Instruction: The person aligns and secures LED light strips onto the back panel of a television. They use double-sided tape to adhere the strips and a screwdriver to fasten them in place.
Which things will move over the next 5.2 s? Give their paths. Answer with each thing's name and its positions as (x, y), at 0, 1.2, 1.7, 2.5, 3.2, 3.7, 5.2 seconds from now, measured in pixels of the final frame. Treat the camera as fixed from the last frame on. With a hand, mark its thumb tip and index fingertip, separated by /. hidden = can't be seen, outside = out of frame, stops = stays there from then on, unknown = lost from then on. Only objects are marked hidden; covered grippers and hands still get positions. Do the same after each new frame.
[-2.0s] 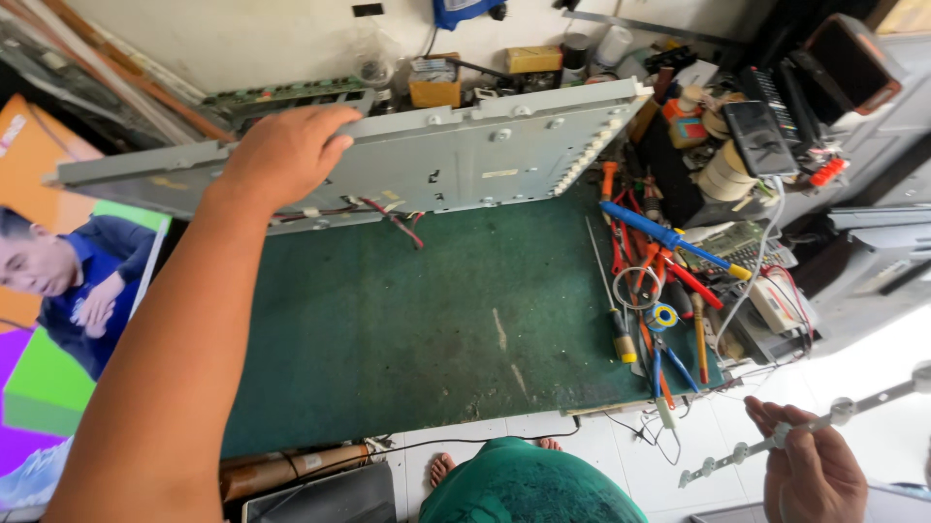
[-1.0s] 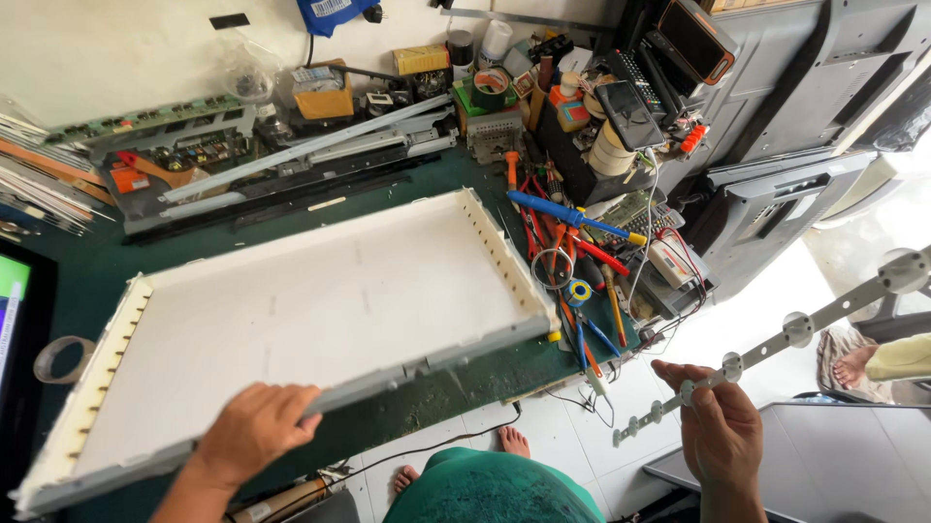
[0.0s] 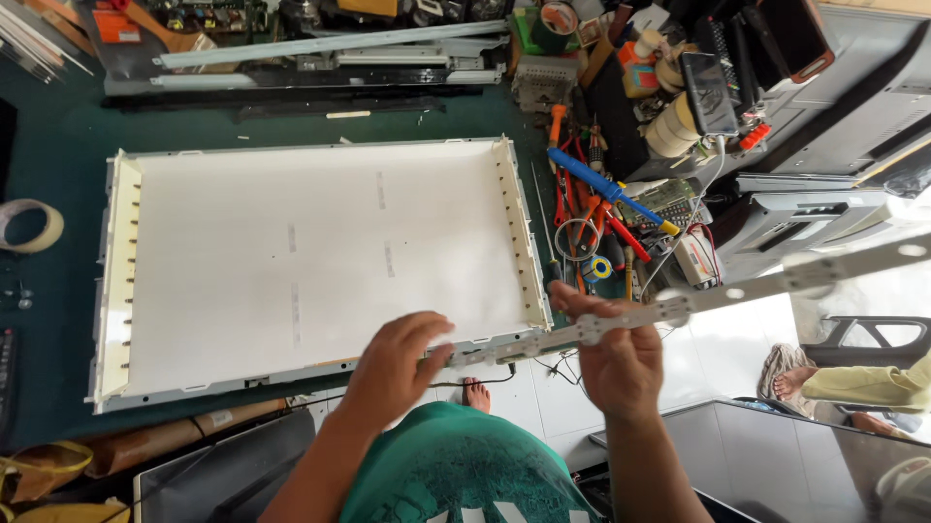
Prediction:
TV back panel with white reflector lining: (320, 266) (325, 257) (337, 255) stops
LED backlight strip: (698, 302) (843, 409) (700, 337) (300, 330) (310, 314) (342, 287) (328, 205)
left hand: (448, 350)/(452, 328) (514, 322)/(476, 322) (591, 392)/(589, 321) (316, 336)/(317, 327) (305, 326)/(306, 308) (310, 302)/(313, 289) (280, 229)/(282, 218)
right hand: (614, 332)/(599, 313) (863, 422)/(855, 394) (656, 352)/(647, 327) (484, 332)/(493, 293) (483, 309)/(479, 292) (523, 285)/(520, 270) (521, 199)/(523, 190)

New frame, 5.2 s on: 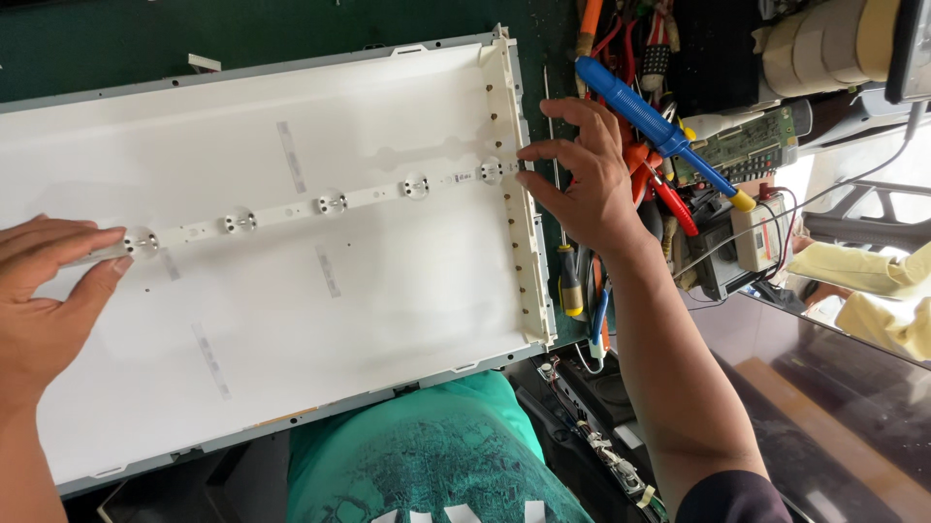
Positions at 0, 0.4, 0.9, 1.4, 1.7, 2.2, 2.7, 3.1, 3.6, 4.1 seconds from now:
LED backlight strip: (182, 235) (223, 276) stops
left hand: (124, 252)/(117, 234) (164, 296)/(173, 278) stops
right hand: (519, 171)/(523, 157) (504, 220)/(505, 206) (501, 213)/(498, 203) (499, 219)/(496, 208) (505, 220)/(501, 198) (536, 209)/(536, 205) (520, 210)/(516, 204) (523, 206)/(519, 199) (510, 213)/(504, 203) (508, 216)/(500, 204)

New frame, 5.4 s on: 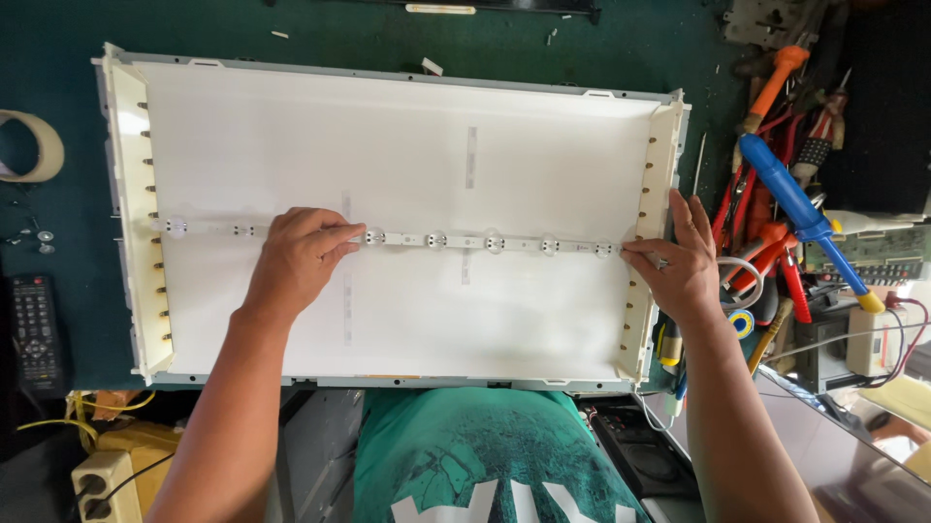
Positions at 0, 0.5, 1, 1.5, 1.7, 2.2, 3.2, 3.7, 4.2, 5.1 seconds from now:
left hand: (353, 243)/(362, 231) (342, 246)/(353, 232) (337, 249)/(336, 232) (322, 247)/(327, 234) (328, 249)/(324, 233) (326, 252)/(322, 226) (309, 248)/(309, 234) stops

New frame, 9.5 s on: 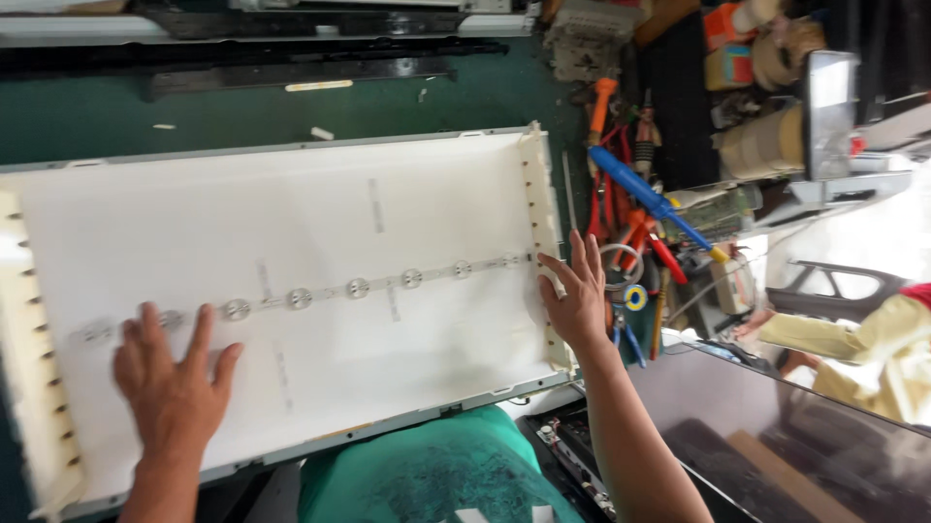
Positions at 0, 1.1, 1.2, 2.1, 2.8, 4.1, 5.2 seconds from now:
white double-sided tape roll: (620, 264) (620, 264) (620, 264) (620, 264) (620, 264) (649, 291) (541, 471)
left hand: (235, 346)/(210, 308) (77, 347)/(23, 333) (72, 341)/(16, 326) (86, 348)/outside (222, 378)/(133, 362) (386, 494)/(399, 481) (550, 511)/(542, 467)
right hand: (542, 278)/(538, 255) (308, 337)/(284, 301) (306, 335)/(283, 304) (359, 341)/(347, 305) (509, 310)/(503, 287) (654, 301)/(682, 291) (573, 475)/(578, 468)

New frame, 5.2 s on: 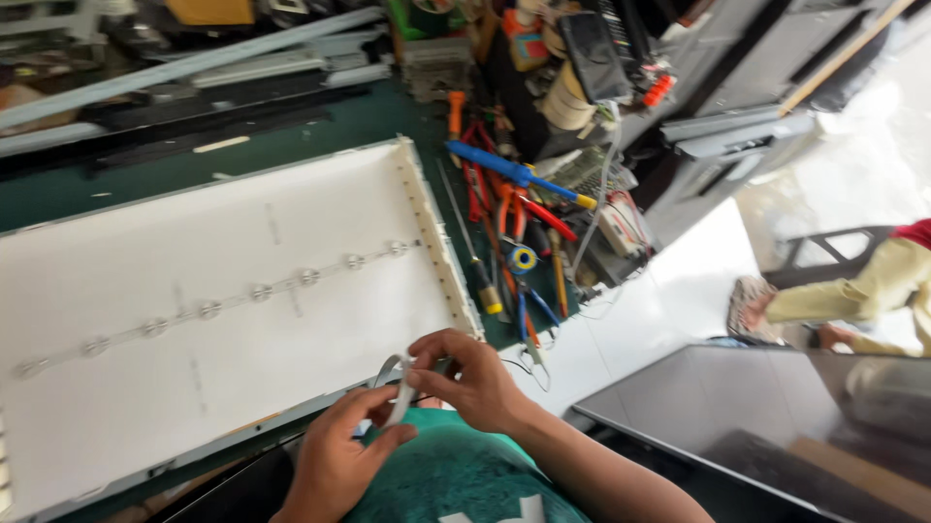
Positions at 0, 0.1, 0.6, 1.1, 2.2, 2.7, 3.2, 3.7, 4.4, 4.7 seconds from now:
white double-sided tape roll: (396, 389) (394, 396) (395, 396) (328, 419) (286, 409) (267, 433) (148, 496) (76, 508) outside outside
red-handled cutter knife: (547, 218) (547, 218) (547, 218) (531, 204) (343, 372) (326, 366) (178, 377) (16, 337) (42, 338) (42, 338)
left hand: (415, 429)/(405, 390) (400, 418)/(398, 394) (406, 417)/(403, 391) (332, 415)/(317, 383) (309, 391)/(289, 341) (294, 421)/(265, 368) (176, 475)/(155, 423) (51, 474)/(28, 438) (5, 470)/(5, 421) outside
right hand: (411, 376)/(421, 373) (406, 371)/(416, 374) (411, 355)/(413, 356) (535, 212)/(538, 191) (351, 380)/(333, 359) (323, 380)/(312, 356) (153, 409)/(184, 390) (1, 365)/(12, 370) (28, 367)/(45, 358) (32, 365)/(47, 358)

